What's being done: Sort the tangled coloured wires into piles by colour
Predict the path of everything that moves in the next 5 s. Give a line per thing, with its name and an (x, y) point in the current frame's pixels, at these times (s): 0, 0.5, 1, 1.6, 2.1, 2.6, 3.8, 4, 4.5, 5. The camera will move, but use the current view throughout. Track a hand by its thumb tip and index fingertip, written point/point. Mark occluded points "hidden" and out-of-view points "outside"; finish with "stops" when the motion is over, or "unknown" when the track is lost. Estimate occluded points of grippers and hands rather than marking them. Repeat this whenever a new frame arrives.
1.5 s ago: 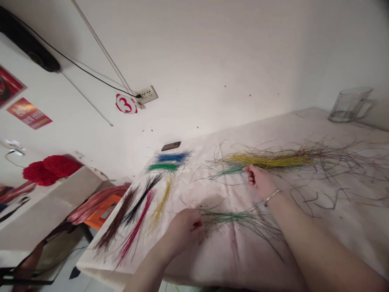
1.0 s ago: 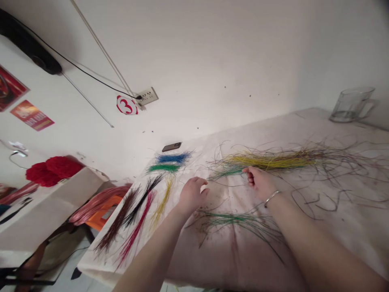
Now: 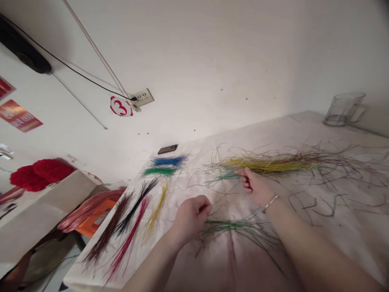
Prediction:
single green wire: hidden hidden hidden hidden (215, 179) (224, 206) (228, 232) hidden hidden hidden
left hand: (208, 207)/(207, 215) (198, 241)/(199, 251) (206, 198)/(207, 196) (216, 178)/(217, 180) (199, 183)/(198, 189) (225, 202)/(223, 209) (209, 242)/(204, 254) (208, 240)/(208, 250) (215, 194)/(216, 190) (218, 179)/(217, 182)
right hand: (243, 169)/(237, 173) (248, 170)/(243, 174) (240, 176)/(236, 181) (231, 181)/(233, 189) (231, 179)/(229, 186) (223, 195)/(228, 202) (251, 163)/(257, 176) (247, 167)/(253, 178) (241, 171)/(245, 180) (232, 175)/(236, 184)

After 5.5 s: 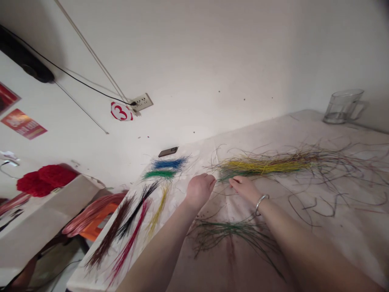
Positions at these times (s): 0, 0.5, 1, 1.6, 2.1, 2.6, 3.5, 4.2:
single green wire: hidden hidden (218, 179) (225, 184) (205, 200) (222, 230) hidden hidden
left hand: (214, 181)/(213, 183) (208, 180)/(209, 183) (208, 178)/(209, 179) (217, 192)/(217, 196) (177, 219)/(176, 226) (194, 241)/(195, 247) (207, 190)/(207, 192) (208, 186)/(208, 188)
right hand: (230, 179)/(232, 188) (229, 183)/(232, 191) (227, 182)/(230, 190) (232, 174)/(226, 179) (244, 168)/(239, 170) (242, 172)/(240, 174) (240, 174)/(238, 175) (228, 182)/(226, 181)

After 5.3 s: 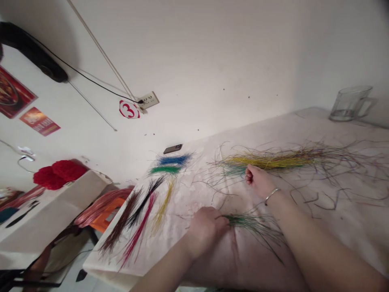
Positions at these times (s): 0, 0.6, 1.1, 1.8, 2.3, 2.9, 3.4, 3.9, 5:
left hand: (230, 225)/(228, 225) (214, 196)/(212, 196) (217, 190)/(217, 186) (222, 180)/(222, 182) (213, 191)/(214, 196) (218, 231)/(217, 235) (214, 186)/(215, 185) (212, 182)/(213, 185) (209, 232)/(210, 237)
right hand: (246, 166)/(249, 173) (246, 167)/(248, 173) (242, 169)/(244, 175) (233, 172)/(235, 179) (242, 167)/(239, 172) (248, 168)/(246, 171) (247, 168)/(245, 171) (242, 168)/(242, 174) (247, 170)/(244, 172)

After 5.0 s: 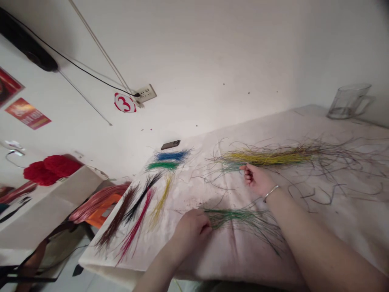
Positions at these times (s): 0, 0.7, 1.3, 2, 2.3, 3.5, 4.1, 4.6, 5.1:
bundle of green wires: (231, 214) (235, 221) (232, 212) (200, 177) (221, 196) (240, 197) (246, 186) (241, 194) (160, 174)
left hand: (207, 226)/(208, 232) (243, 227)/(237, 223) (234, 216)/(236, 218) (205, 170)/(207, 176) (228, 180)/(225, 189) (239, 213)/(238, 230) (209, 212)/(212, 222) (240, 196)/(244, 209) (162, 170)/(162, 171)
right hand: (246, 166)/(243, 168) (245, 165)/(243, 167) (245, 165)/(244, 167) (227, 174)/(221, 169) (220, 190)/(217, 189) (243, 159)/(250, 172) (247, 156)/(254, 171) (240, 160)/(246, 175) (221, 180)/(223, 184)

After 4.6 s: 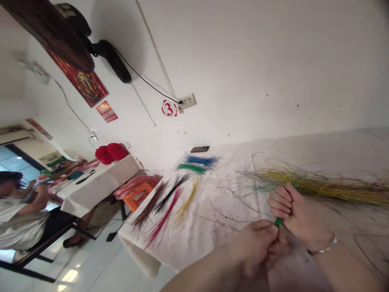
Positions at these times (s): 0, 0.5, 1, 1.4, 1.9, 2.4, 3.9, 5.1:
bundle of green wires: (280, 219) (191, 176) (193, 168) stops
long curved dark wire: hidden hidden hidden hidden (247, 203) (235, 196) (245, 221) (241, 203)
left hand: (282, 222)/(284, 239) (194, 172)/(194, 173) (198, 154)/(201, 154) unknown
right hand: (282, 180)/(289, 199) (253, 196)/(254, 201) (252, 196)/(254, 203) (253, 196)/(255, 203) (267, 191)/(267, 197) (252, 213)/(252, 210) (256, 220)/(256, 224) (262, 193)/(268, 203)

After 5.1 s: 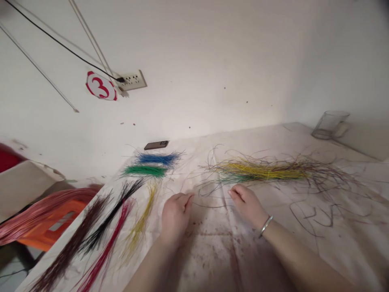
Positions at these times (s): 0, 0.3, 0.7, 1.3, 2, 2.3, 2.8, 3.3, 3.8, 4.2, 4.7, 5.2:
long curved dark wire: (210, 206) (206, 204) (210, 206) (223, 255) (223, 255) (223, 255) (223, 255) (223, 255) (223, 255) (223, 255) (223, 255) (265, 263)
thin wavy dark wire: hidden hidden hidden (215, 206) (215, 208) (215, 212) (217, 210) (212, 208) (214, 210) (205, 208) stops
left hand: (192, 196)/(196, 197) (181, 192)/(184, 191) (174, 191)/(176, 188) (189, 197)/(192, 195) (201, 201)/(204, 202) (197, 197)/(200, 201) (211, 207)/(211, 218) (186, 191)/(188, 199) (201, 210)/(201, 212) (200, 244)/(203, 249) (201, 222)/(200, 229) (233, 275)/(237, 290)
right hand: (230, 191)/(235, 199) (242, 180)/(243, 191) (239, 217)/(247, 223) (242, 202)/(251, 210) (234, 194)/(241, 202) (234, 194)/(239, 202) (220, 206)/(217, 207) (235, 188)/(234, 194) (248, 178)/(244, 184) (250, 193)/(256, 198) (245, 191)/(251, 198) (245, 188)/(249, 195)

